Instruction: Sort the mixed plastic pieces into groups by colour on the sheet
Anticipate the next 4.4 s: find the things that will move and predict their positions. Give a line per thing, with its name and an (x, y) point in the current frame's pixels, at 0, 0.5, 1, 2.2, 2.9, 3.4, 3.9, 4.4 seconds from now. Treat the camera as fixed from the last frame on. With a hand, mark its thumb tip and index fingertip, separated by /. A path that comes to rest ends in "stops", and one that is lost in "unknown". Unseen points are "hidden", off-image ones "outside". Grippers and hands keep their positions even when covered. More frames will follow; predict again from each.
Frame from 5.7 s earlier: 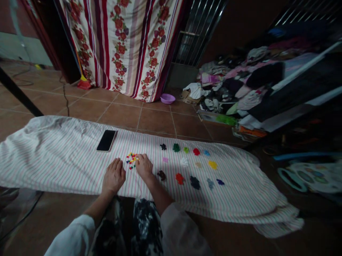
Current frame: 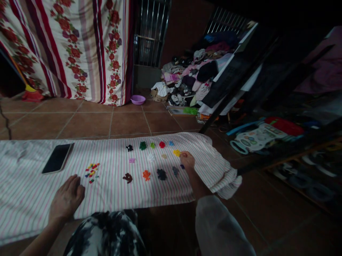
small yellow plastic piece: hidden hidden hidden hidden (92, 162) (99, 159) (102, 161) (103, 163)
left hand: (80, 188)/(82, 185) (80, 188)/(82, 183) (79, 186)/(81, 178) stops

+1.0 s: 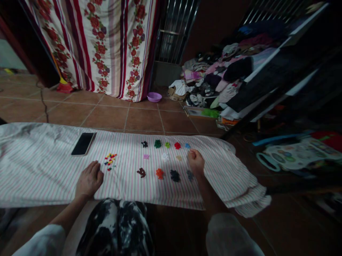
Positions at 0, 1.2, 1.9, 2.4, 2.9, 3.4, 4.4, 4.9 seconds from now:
small yellow plastic piece: hidden hidden (110, 152) (116, 150) (119, 153) (120, 155) (192, 157) (195, 157)

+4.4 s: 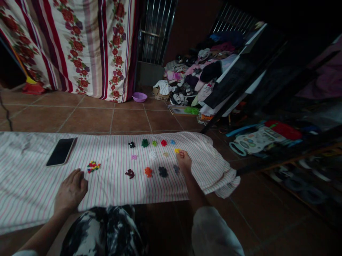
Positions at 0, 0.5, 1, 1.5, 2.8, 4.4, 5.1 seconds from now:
small yellow plastic piece: hidden hidden hidden hidden (100, 165) (156, 149) (183, 153)
right hand: (179, 154)/(178, 152) (184, 153)/(181, 151) (184, 153)/(180, 150) (178, 150)/(176, 148) (102, 166)/(101, 165) (155, 150)/(155, 148) (185, 154)/(184, 153)

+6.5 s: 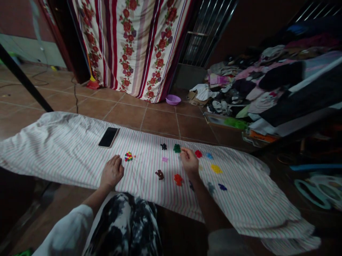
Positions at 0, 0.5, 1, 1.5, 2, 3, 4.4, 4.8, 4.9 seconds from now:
small yellow plastic piece: hidden hidden (131, 156) (132, 156) (135, 156) (137, 155) (221, 172) stops
right hand: (183, 153)/(179, 150) (136, 159)/(132, 157) (133, 158)/(132, 157) (134, 158)/(133, 158) (136, 158)/(136, 158) (138, 157)/(138, 156) (227, 173)/(226, 170) (225, 171)/(221, 169) (224, 170)/(220, 168)

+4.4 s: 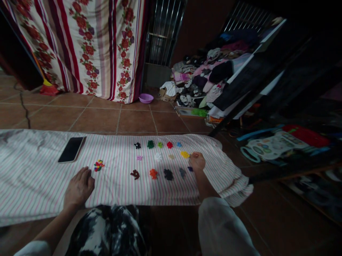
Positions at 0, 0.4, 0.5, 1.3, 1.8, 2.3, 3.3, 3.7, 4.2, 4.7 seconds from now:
right hand: (193, 155)/(192, 153) (191, 154)/(188, 153) (190, 154)/(188, 153) (190, 154)/(187, 152) (171, 146)/(168, 144) (110, 161)/(104, 160) (105, 163)/(102, 163) (103, 164)/(99, 161) (103, 165)/(98, 164) (104, 164)/(102, 163)

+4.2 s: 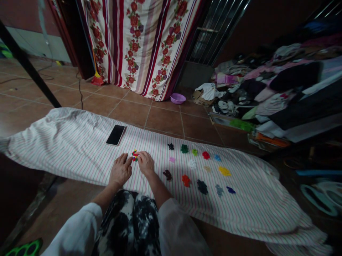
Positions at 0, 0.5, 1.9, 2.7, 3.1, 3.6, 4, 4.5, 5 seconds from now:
small red plastic piece: (137, 154) (139, 155) (190, 151) (209, 156) (208, 155) hidden hidden hidden hidden
right hand: (139, 157)/(135, 155) (140, 156)/(138, 155) (192, 152)/(190, 150) (212, 157)/(209, 156) (209, 156)/(207, 156) (187, 156)/(184, 155) (168, 159)/(168, 158) (165, 160)/(164, 159) (167, 160)/(165, 158)

